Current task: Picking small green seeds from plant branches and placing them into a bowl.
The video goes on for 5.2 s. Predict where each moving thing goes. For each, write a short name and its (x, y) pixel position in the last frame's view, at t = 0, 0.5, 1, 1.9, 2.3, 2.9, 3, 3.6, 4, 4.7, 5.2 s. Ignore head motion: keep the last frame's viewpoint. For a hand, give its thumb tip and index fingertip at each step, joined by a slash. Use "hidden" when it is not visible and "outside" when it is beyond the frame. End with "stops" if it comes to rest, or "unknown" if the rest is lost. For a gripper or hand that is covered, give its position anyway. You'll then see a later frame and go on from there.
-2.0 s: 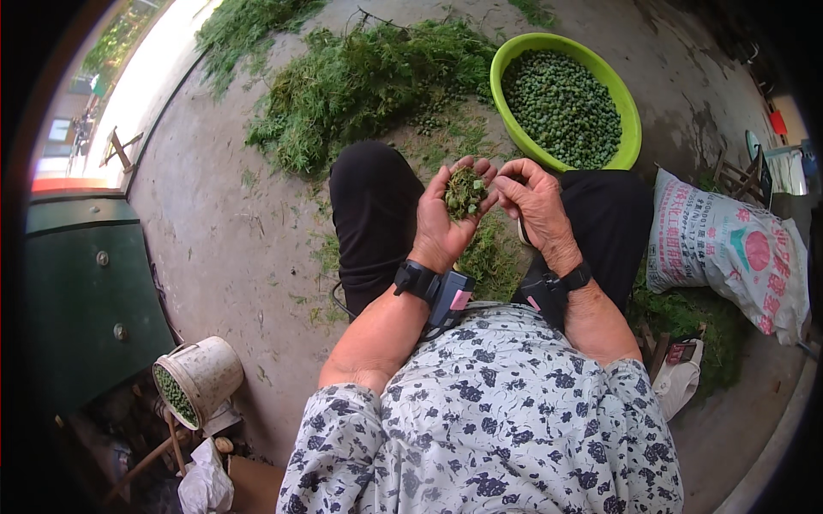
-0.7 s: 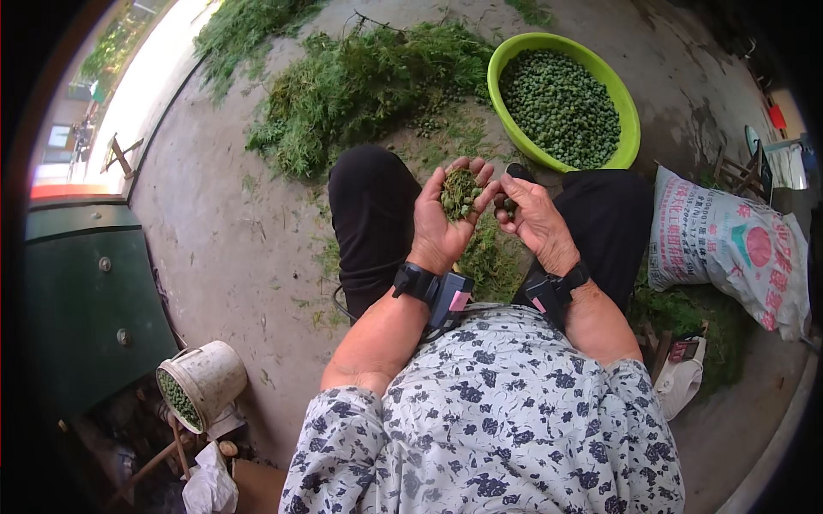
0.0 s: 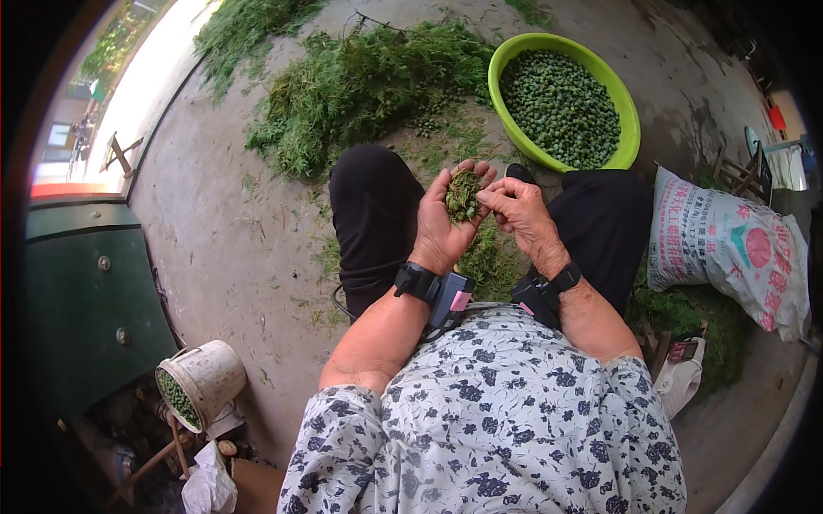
right hand: (483, 192)/(486, 198) (506, 188)/(499, 182) (639, 124)/(608, 121) (586, 131)/(571, 126) (487, 198)/(475, 184) (501, 175)/(497, 176) (508, 170)/(503, 171) (494, 200)/(493, 186) (496, 185)/(489, 178) (485, 189)/(482, 175) (492, 196)/(486, 182)

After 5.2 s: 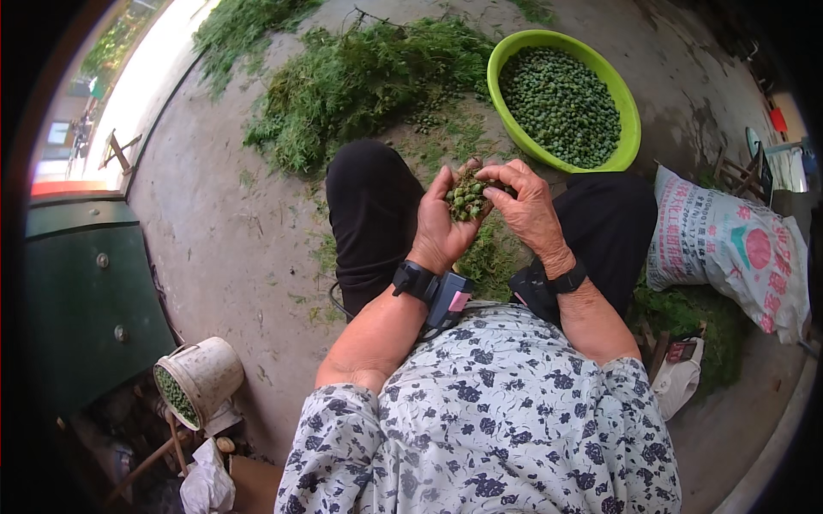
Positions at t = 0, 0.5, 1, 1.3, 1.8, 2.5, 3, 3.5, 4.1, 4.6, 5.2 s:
right hand: (490, 193)/(484, 178) (494, 195)/(490, 183) (478, 208)/(480, 195) (487, 192)/(483, 189) (490, 189)/(490, 183) (486, 198)/(483, 186) (489, 192)/(486, 185) (477, 194)/(473, 180) (494, 184)/(492, 177) (503, 181)/(497, 175) (653, 127)/(621, 117)

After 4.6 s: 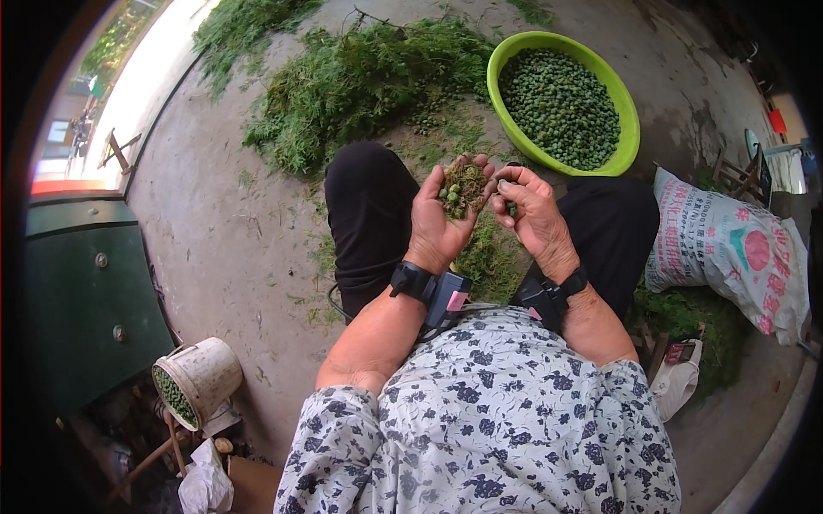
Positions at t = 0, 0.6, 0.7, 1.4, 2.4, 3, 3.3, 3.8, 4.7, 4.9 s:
handful of green seeds and leaf bits: (462, 188) (461, 191) (462, 190) (464, 199) (467, 206) (467, 185) stops
left hand: (438, 167)/(468, 156) (434, 170)/(464, 158) (436, 169)/(466, 157) (441, 166)/(473, 163) (442, 164)/(485, 165) (428, 161)/(477, 153) stops
right hand: (503, 184)/(496, 177) (652, 130)/(620, 119) (639, 130)/(612, 120) (484, 194)/(479, 182) (470, 198)/(466, 184) (471, 220)/(467, 202) (489, 201)/(485, 189) (475, 208)/(475, 195) (478, 202)/(474, 198) (473, 208)/(470, 199)

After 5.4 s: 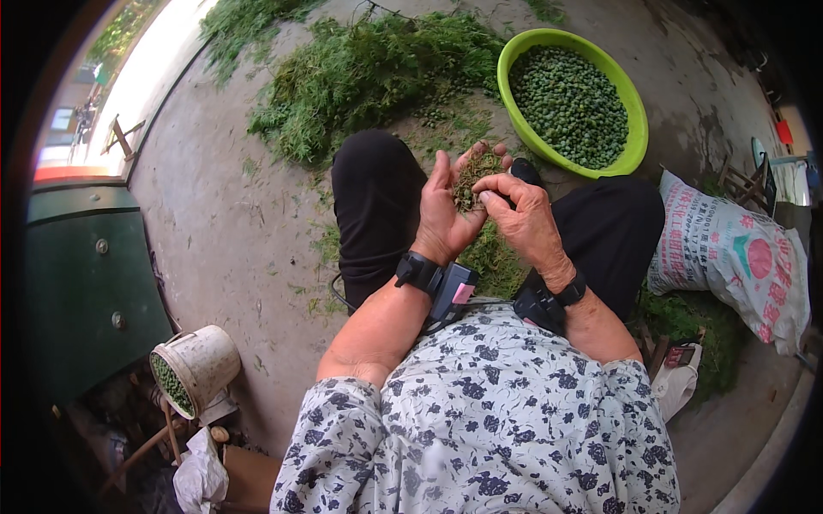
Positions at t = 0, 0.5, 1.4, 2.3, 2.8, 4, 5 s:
handful of green seeds and leaf bits: (476, 177) (476, 178) (475, 175) (479, 175) (473, 179) (471, 193) (475, 207)
left hand: (438, 150)/(486, 144) (442, 151)/(490, 147) (437, 148)/(486, 142) (450, 152)/(488, 145) (446, 155)/(481, 144) (456, 162)/(484, 162) (477, 178)/(481, 182)
right hand: (486, 200)/(480, 192) (484, 194)/(483, 184) (485, 197)/(478, 195) (473, 208)/(469, 195) (504, 188)/(499, 184) (489, 182)/(489, 170) (517, 167)/(513, 165)

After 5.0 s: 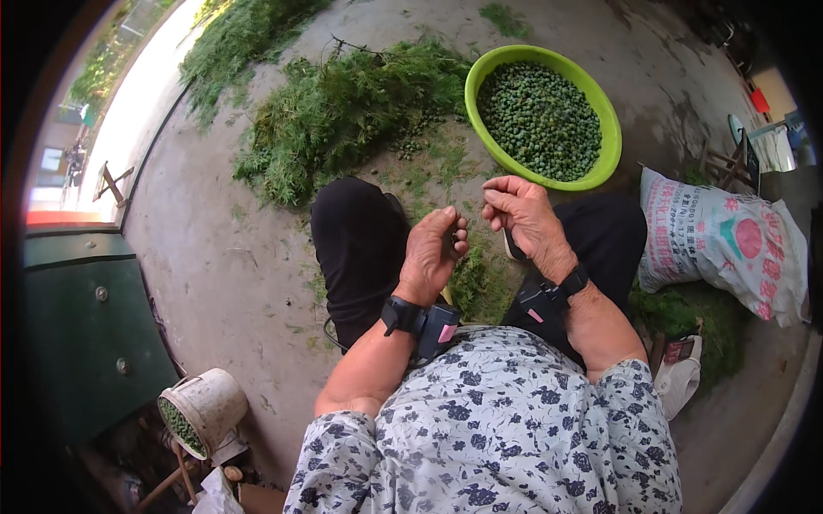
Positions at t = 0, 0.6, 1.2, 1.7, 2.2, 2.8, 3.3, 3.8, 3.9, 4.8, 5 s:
handful of green seeds and leaf bits: (451, 239) (290, 219) hidden hidden hidden hidden hidden hidden hidden hidden hidden
handful of round green seeds: hidden hidden hidden hidden hidden (411, 158) (411, 158) (404, 127) (402, 124) (362, 106) (346, 102)
left hand: (451, 211)/(455, 214) (272, 205)/(285, 194) (283, 254)/(297, 251) (320, 265)/(317, 259) (362, 209)/(363, 212) (387, 183)/(389, 190) (394, 158)/(398, 166) (385, 129)/(391, 126) (382, 125)/(390, 120) (349, 94)/(355, 89) (328, 88)/(336, 82)
right hand: (487, 196)/(484, 193) (561, 120)/(554, 114) (469, 142)/(462, 139) (443, 153)/(433, 136) (506, 123)/(498, 116) (545, 122)/(538, 118) (542, 115)/(533, 115) (531, 108)/(521, 110) (529, 109)/(519, 112) (502, 133)/(493, 132) (467, 134)/(460, 133)

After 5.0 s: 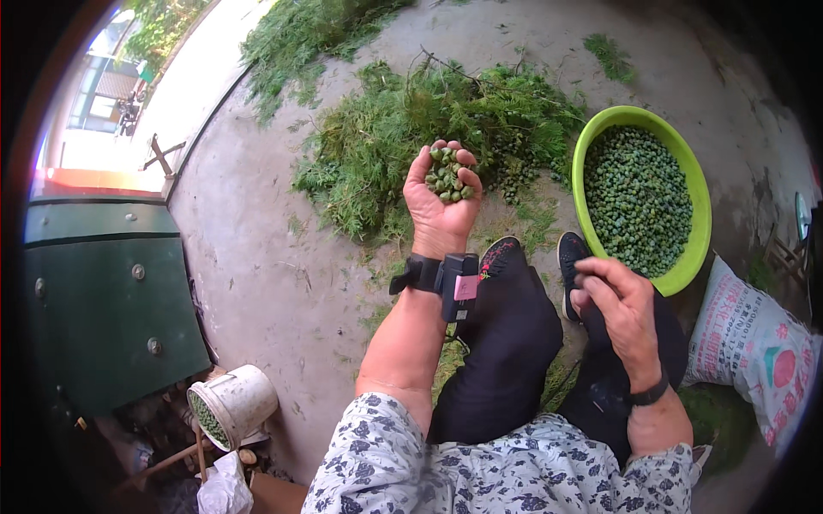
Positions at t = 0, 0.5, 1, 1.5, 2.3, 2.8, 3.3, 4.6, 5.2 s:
handful of round green seeds: (446, 175) (496, 331) (523, 357) (551, 349) (547, 357) (554, 355) stops
left hand: (425, 149)/(437, 144) (474, 291)/(496, 293) (514, 327)/(531, 333) (549, 324)/(562, 329) (552, 330)/(562, 329) (557, 334)/(569, 336) (553, 329)/(567, 334) (551, 329)/(571, 331) (551, 328)/(570, 326)
right hand: (590, 281)/(581, 271) (550, 342)/(536, 336) (591, 402)/(590, 378) (566, 393)/(570, 389) (566, 365)/(569, 355) (606, 358)/(604, 343) (600, 356)/(597, 347) (586, 358)/(588, 347) (587, 352)/(588, 336)

